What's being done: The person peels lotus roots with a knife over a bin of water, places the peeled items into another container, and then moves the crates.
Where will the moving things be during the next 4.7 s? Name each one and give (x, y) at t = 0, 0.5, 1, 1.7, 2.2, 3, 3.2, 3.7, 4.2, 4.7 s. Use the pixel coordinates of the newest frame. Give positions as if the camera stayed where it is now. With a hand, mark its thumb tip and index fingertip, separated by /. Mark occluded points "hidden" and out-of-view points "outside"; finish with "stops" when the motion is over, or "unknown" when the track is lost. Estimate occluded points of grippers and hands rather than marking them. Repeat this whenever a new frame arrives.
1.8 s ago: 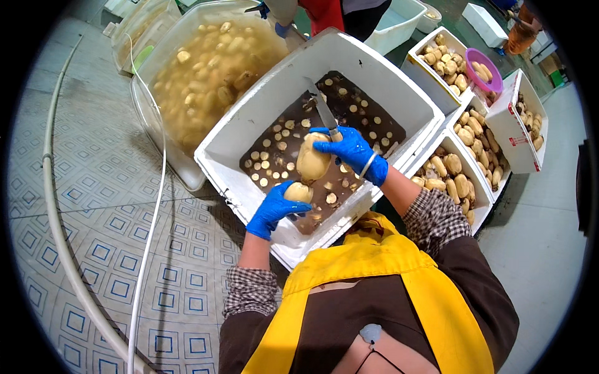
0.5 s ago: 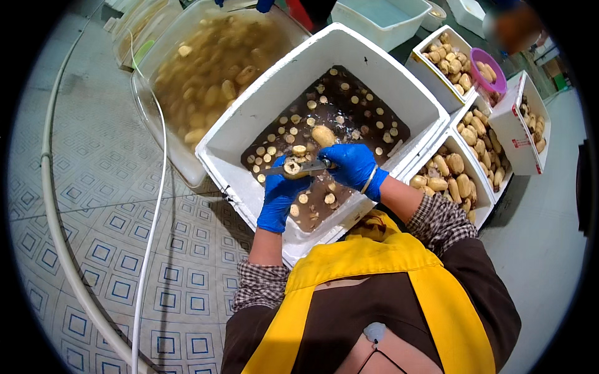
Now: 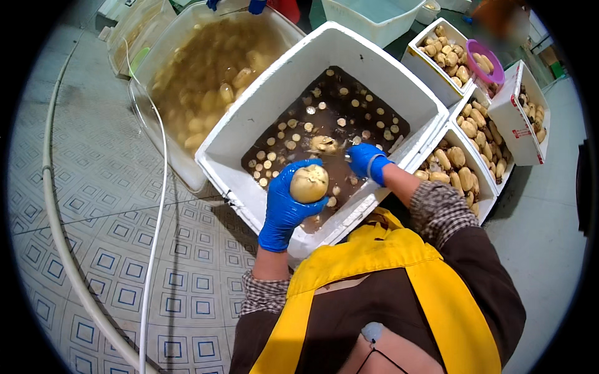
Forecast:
kitchen knife: (348, 157) (312, 130) (314, 158) (323, 134) (362, 113) (403, 113) (403, 112) (399, 119) (391, 130) (477, 113)
short lotus root segment: (309, 183) (306, 167) (296, 167) (277, 165) (271, 143) (329, 140) (324, 144) (190, 107) hidden hidden
plump lotus root segment: (323, 145) (323, 145) (323, 145) (323, 145) (323, 145) (314, 105) (297, 98) (175, 103) hidden hidden
white foam box with yellow tape: (322, 140) (322, 140) (322, 140) (322, 140) (322, 140) (322, 140) (322, 140) (322, 140) (322, 140) (308, 132)
left hand: (322, 193)/(305, 162) (317, 178)/(292, 147) (310, 179)/(301, 161) (286, 168)/(284, 146) (270, 139)/(284, 129) (334, 152)/(333, 124) (334, 156)/(332, 124) (171, 100)/(181, 95) (162, 142)/(167, 142) (232, 202)/(231, 200)
right hand: (342, 164)/(339, 160) (311, 157)/(311, 157) (327, 158)/(326, 153) (334, 162)/(337, 164) (356, 137)/(352, 145) (389, 127)/(389, 125) (391, 128)/(391, 125) (389, 131)/(389, 128) (382, 126)/(381, 123) (457, 113)/(450, 112)

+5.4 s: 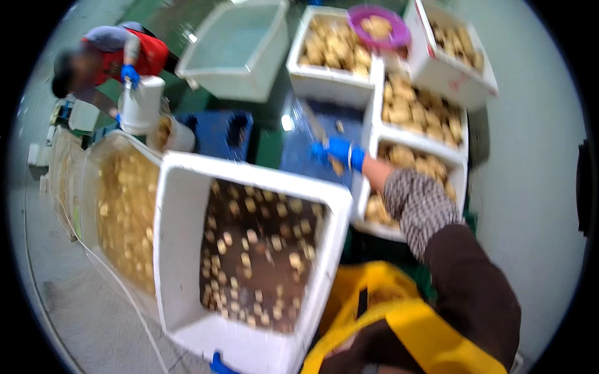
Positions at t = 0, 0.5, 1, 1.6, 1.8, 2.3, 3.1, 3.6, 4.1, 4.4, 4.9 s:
kitchen knife: (316, 129) (278, 163) (292, 170) (396, 183) (412, 208) (402, 235) hidden hidden hidden hidden hidden
white foam box with yellow tape: (251, 260) (262, 244) (252, 255) (294, 202) (311, 186) (344, 167) (374, 170) (391, 180) (441, 169) (457, 188) (450, 178)
left hand: (218, 350)/(214, 346) (227, 355)/(216, 357) (221, 328)/(210, 324) (225, 270)/(212, 260) (238, 228)/(227, 214) (298, 169)/(297, 152) (452, 146)/(452, 133) (501, 195)/(498, 184) (504, 238)/(504, 229) (490, 254)/(492, 246) (503, 250)/(505, 242)
right hand: (315, 148)/(313, 153) (282, 179)/(283, 185) (293, 181)/(296, 183) (388, 190)/(382, 191) (404, 212)/(397, 210) (396, 238)/(389, 233) (399, 263)/(393, 258) (391, 272)/(386, 267) (393, 274)/(389, 268) (402, 273)/(398, 268) (404, 272)/(400, 267)

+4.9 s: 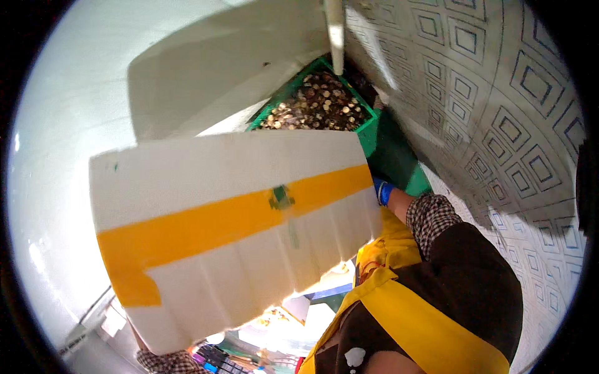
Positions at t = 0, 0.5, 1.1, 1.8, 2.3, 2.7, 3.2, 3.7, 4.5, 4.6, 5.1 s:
kitchen knife: hidden hidden (139, 161) (239, 255) (272, 255) (296, 255) (326, 253) (338, 255) (301, 250) (304, 249) (303, 239)
white foam box with yellow tape: (239, 234) (238, 297) (251, 332) (282, 362) (300, 365) (306, 362) (288, 373) (221, 358) hidden hidden hidden
left hand: (182, 258)/(179, 254) outside/(254, 373) outside/(333, 369) (337, 357)/(334, 353) (339, 356)/(338, 352) (353, 360)/(351, 354) outside/(326, 371) (322, 334)/(319, 331) (378, 337)/(381, 332) (389, 332)/(392, 327) (394, 323)/(397, 320)
right hand: (357, 172)/(356, 175) (305, 137)/(304, 138) (178, 186)/(181, 186) (266, 258)/(269, 256) (303, 275)/(305, 270) (316, 294)/(318, 291) (349, 260)/(351, 253) (352, 264)/(355, 256) (318, 258)/(324, 251) (319, 255)/(324, 249) (321, 245)/(326, 240)

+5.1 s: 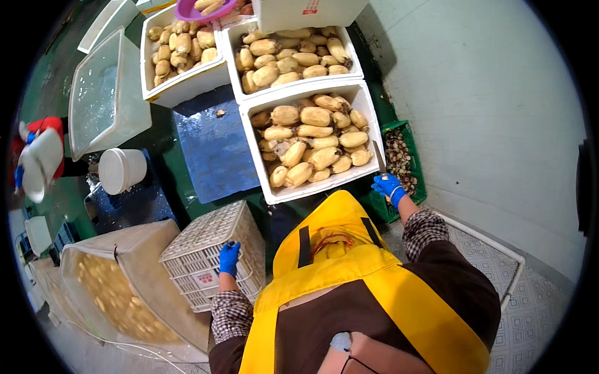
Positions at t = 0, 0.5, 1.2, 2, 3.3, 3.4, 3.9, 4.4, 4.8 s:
kitchen knife: (380, 161) (385, 146) (390, 132) (393, 128) (360, 106) (361, 95) (354, 87) (344, 76) (361, 88)
white foam box full of lotus roots: (313, 140) (313, 140) (312, 140) (308, 142) (259, 123) stops
left hand: (239, 243)/(237, 242) (272, 211)/(266, 212) (268, 181)/(247, 183) (262, 164)/(252, 163) (236, 148)/(207, 146) (244, 177)/(216, 179) (317, 231)/(314, 240) (298, 227)/(295, 232) (310, 229)/(309, 235)
right hand: (375, 177)/(375, 180) (389, 149)/(388, 152) (381, 143)/(380, 143) (382, 140)/(387, 139) (353, 115)/(353, 117) (356, 110)/(356, 111) (333, 87)/(333, 88) (354, 93)/(355, 94) (370, 105)/(371, 106)

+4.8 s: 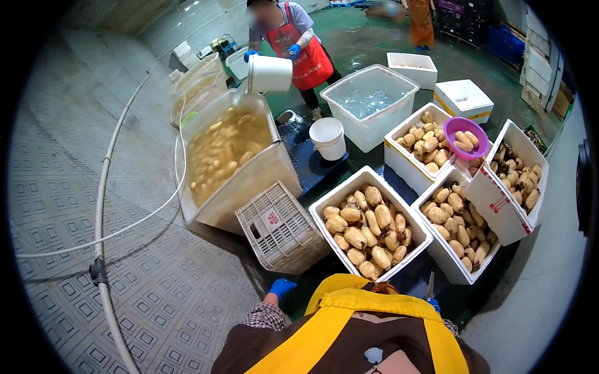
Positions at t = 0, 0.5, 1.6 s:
kitchen knife: (431, 287) (423, 272) (403, 254)
left hand: (296, 286)/(291, 288) (301, 269)/(299, 271) (292, 236)/(291, 240)
right hand: (420, 302)/(420, 304) (414, 291)/(415, 290) (387, 265)/(390, 267)

